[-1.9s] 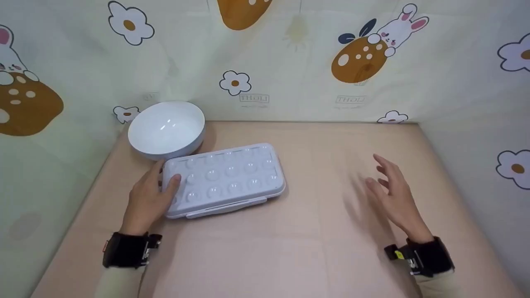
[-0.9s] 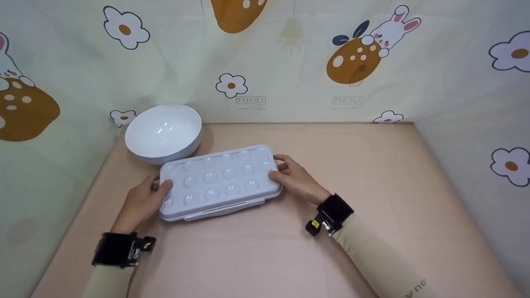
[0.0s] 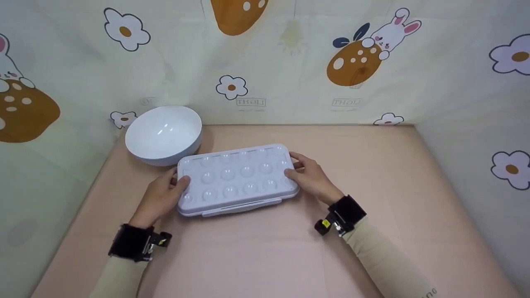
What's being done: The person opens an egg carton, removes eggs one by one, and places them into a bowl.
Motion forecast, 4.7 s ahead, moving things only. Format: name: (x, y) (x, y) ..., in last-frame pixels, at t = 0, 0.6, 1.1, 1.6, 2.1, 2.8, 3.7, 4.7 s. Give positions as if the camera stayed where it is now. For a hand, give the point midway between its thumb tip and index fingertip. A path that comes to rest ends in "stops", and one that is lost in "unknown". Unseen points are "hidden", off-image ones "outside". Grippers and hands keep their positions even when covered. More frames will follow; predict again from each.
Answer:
white plastic egg carton: (238, 180) (283, 168) (317, 168) (344, 169) (352, 170) stops
left hand: (181, 172) (229, 160) (266, 159) (292, 158) (299, 160) (293, 161) (149, 135) (134, 151)
right hand: (283, 164) (329, 159) (363, 158) (389, 160) (397, 160) (399, 160) (304, 151) (278, 163)

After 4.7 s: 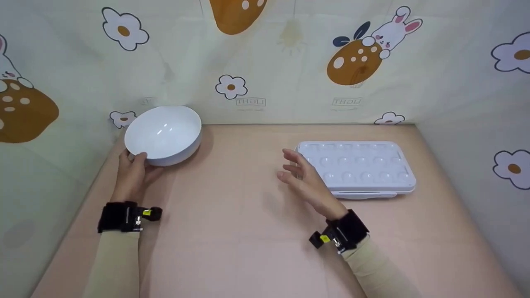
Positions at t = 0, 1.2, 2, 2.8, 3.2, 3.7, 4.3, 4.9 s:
white bowl: (163, 135) (215, 145) (249, 160) stops
left hand: (134, 152) (178, 155) (212, 164) (208, 156) (279, 168) (333, 188) (339, 181) (340, 180)
right hand: (278, 163) (271, 158) (279, 164) (301, 169) (357, 171) (375, 190) (374, 189) (377, 184)

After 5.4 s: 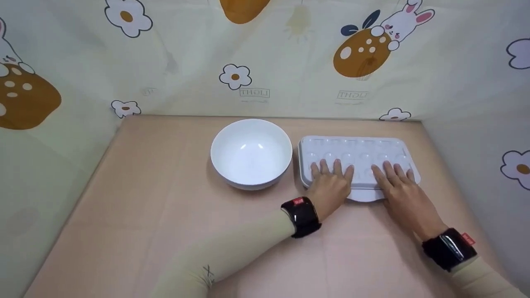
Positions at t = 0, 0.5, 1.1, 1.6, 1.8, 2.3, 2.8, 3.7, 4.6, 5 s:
white plastic egg carton: (359, 166) (358, 164) (359, 162) (359, 159) (360, 158) (360, 154) (358, 143) (356, 137) stops
left hand: (343, 174) (341, 179) (306, 177) stops
right hand: (377, 182) (378, 183) (386, 179) (407, 151) (409, 144) (414, 121) (419, 99) (403, 105) (395, 115) (401, 118)

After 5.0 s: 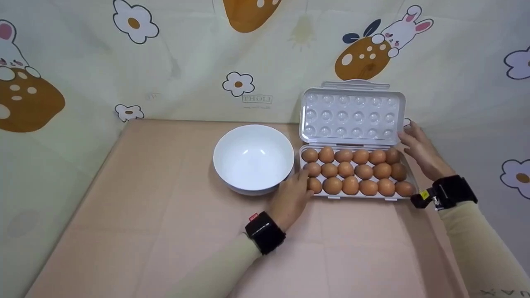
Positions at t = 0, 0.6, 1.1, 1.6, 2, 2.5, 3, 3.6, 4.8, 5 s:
brown egg: (314, 185) (314, 185) (314, 185) (314, 185) (313, 185) (313, 185) (309, 165) (302, 170) (247, 154) (242, 156)
left hand: (309, 182) (311, 182) (260, 173) (252, 172) (252, 171) (254, 171) (270, 170) (298, 173) (245, 156) (239, 159)
right hand: (401, 126) (379, 138) (328, 175) (310, 185) (314, 188) (312, 187) (308, 166) (304, 169) (321, 171) (321, 172)

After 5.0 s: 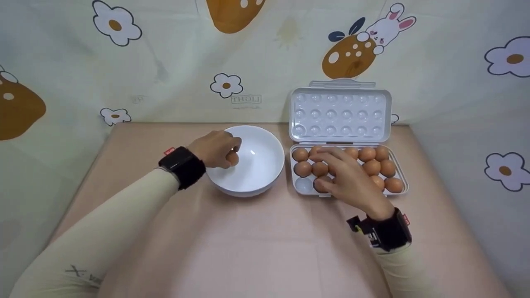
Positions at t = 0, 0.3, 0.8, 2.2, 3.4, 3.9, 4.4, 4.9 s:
brown egg: (232, 158) (227, 165) (229, 167) (236, 174) stops
brown egg: (321, 185) (321, 185) (321, 185) (322, 184) (323, 176) (300, 168) (295, 170) (288, 170)
left hand: (228, 161) (224, 164) (225, 166) (285, 183) (285, 177) stops
right hand: (312, 171) (310, 171) (314, 178) (319, 184) (316, 179) (301, 167) (297, 171) (296, 171)

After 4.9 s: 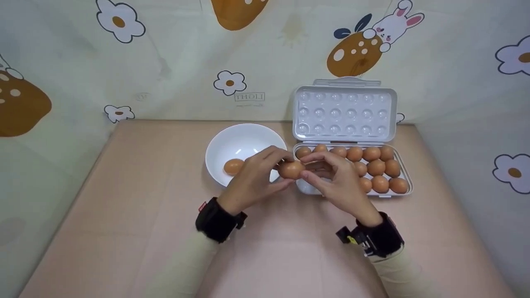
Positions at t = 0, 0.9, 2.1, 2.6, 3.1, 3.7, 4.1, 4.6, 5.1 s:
brown egg: (291, 170) (254, 151) (232, 158) (233, 161) stops
left hand: (290, 173) (251, 155) (228, 158) (229, 161) (250, 154) (295, 174) (309, 194) (309, 197) (306, 187)
right hand: (299, 170) (320, 161) (324, 171) (327, 173) (333, 172) (337, 180) stops

